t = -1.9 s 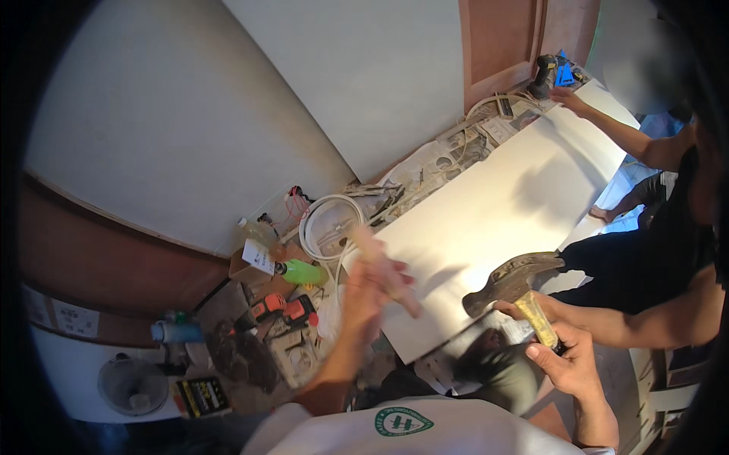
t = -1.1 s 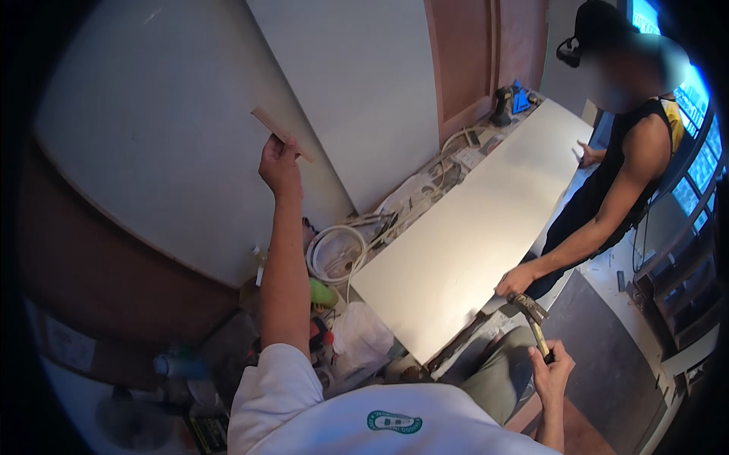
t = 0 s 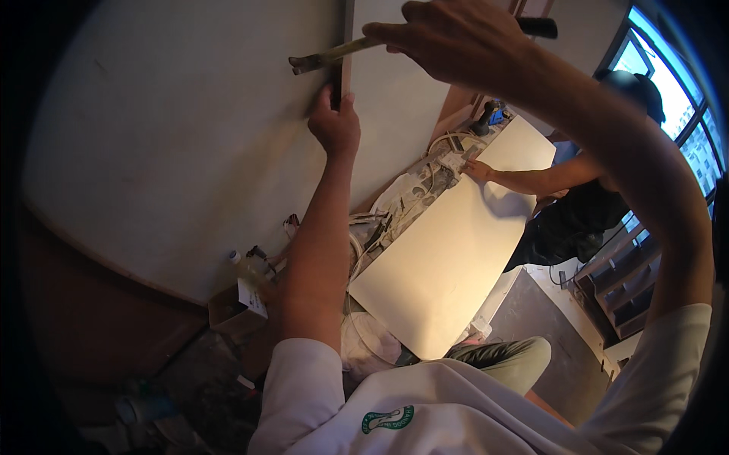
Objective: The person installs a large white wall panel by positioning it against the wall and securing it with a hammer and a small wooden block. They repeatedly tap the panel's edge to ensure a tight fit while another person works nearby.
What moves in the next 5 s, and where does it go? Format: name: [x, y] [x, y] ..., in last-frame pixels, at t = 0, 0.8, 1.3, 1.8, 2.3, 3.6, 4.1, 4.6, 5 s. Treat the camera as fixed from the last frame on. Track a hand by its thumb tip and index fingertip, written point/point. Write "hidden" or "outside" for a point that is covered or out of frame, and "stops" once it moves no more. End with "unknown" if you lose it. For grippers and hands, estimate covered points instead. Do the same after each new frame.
claw hammer with yellow and black handle: [370, 43] [276, 79] [324, 46] [525, 268] [501, 281] [490, 266] [482, 262] [480, 262] [474, 263]
small wooden block: [342, 77] [347, 77] [349, 71] [410, 183] [469, 273] [463, 258] [456, 258] [453, 261] [448, 262]
left hand: [352, 95]/[335, 86] [354, 94]/[336, 86] [352, 94]/[334, 85] [426, 204]/[418, 197] [453, 254]/[442, 239] [342, 63]/[319, 40] outside outside outside
right hand: [410, 38]/[394, 25] [354, 46]/[349, 36] [380, 31]/[377, 20] [495, 282]/[496, 268] [477, 303]/[478, 295] [475, 286]/[475, 279] [469, 283]/[469, 277] [466, 284]/[466, 278] [462, 285]/[462, 279]

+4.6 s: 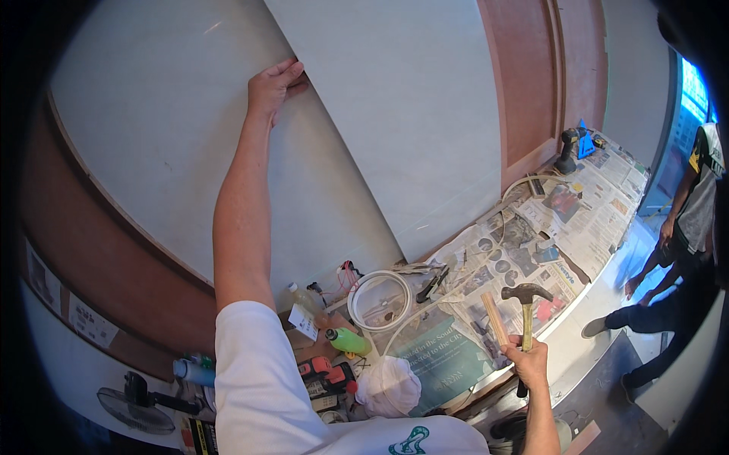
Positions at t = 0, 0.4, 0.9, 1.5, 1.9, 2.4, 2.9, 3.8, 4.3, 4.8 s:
claw hammer with yellow and black handle: [527, 326] [521, 327] [525, 321] [462, 244] [351, 91] [233, 74] [239, 89] [226, 80] [521, 345] [539, 342]
small wooden block: [496, 322] [490, 323] [488, 313] [437, 209] [310, 76] [318, 69] [323, 60] [315, 66] [411, 192] [509, 350]
left hand: [300, 62]/[299, 61] [299, 63]/[301, 61] [309, 83]/[300, 85] [450, 216]/[442, 205] [320, 89]/[312, 83] [328, 85]/[317, 79] [333, 79]/[322, 74] [329, 82]/[319, 76] [422, 204]/[415, 198] [505, 369]/[508, 357]
right hand: [504, 350]/[510, 343] [500, 351]/[505, 343] [493, 345]/[500, 337] [441, 265]/[456, 251] [370, 118]/[374, 93] [247, 48]/[243, 46] [258, 50]/[256, 47] [261, 65]/[260, 46] [505, 353]/[506, 366] [513, 356]/[517, 347]

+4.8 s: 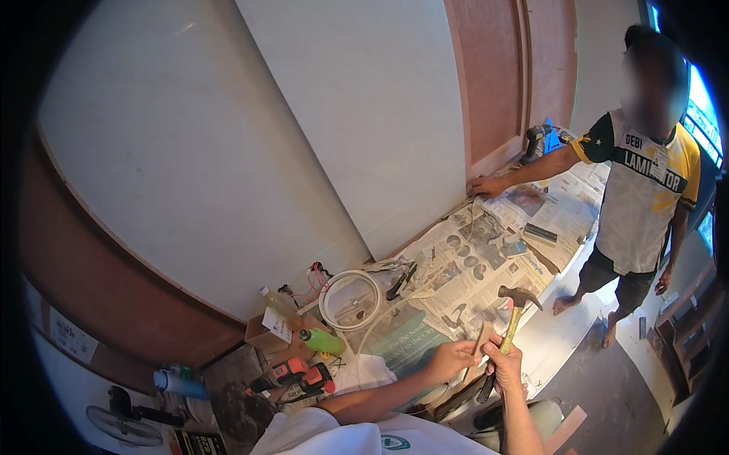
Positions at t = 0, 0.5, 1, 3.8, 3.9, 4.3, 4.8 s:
claw hammer with yellow and black handle: [510, 331] [505, 323] [506, 321] [463, 344] [462, 345] [490, 322] [513, 207]
small wooden block: [482, 340] [485, 346] [490, 351] [455, 354] [455, 356] [467, 356] [465, 227]
left hand: [479, 359]/[481, 347] [480, 360]/[475, 352] [314, 122]/[280, 96] unknown
right hand: [486, 345]/[489, 337] [485, 338]/[488, 337] [485, 337]/[490, 337] [454, 366]/[461, 362] [453, 367]/[461, 363] [465, 342]/[473, 335] [461, 224]/[480, 220]

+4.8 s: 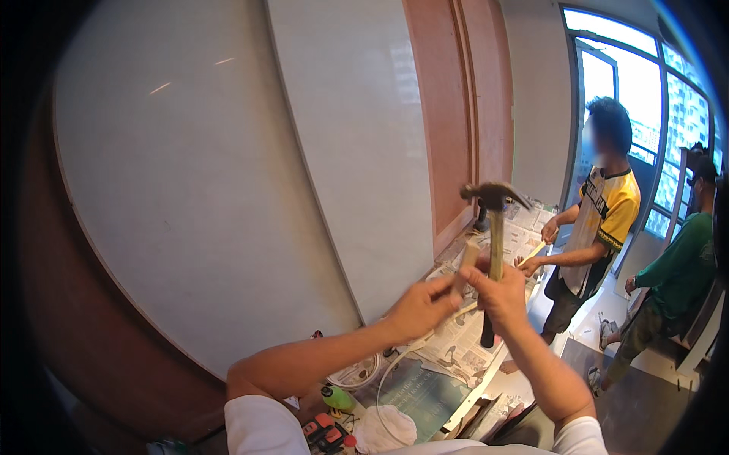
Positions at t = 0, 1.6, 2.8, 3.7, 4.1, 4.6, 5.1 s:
claw hammer with yellow and black handle: [497, 250] hidden [198, 48] [211, 86] [235, 81] [252, 95] [261, 107]
small wooden block: [465, 271] [276, 15] [277, 37] [279, 72] [286, 82] [290, 103] [292, 130]
left hand: [454, 292]/[456, 285] [284, 23]/[273, 21] [289, 57]/[276, 54] [291, 90]/[281, 87] [295, 101]/[284, 99] [301, 117]/[289, 113] [305, 149]/[294, 145]
right hand: [467, 267]/[473, 265] outside [242, 3]/[247, 3] [245, 51]/[247, 48] [252, 68]/[256, 64] [279, 82]/[282, 76] [295, 110]/[291, 100]

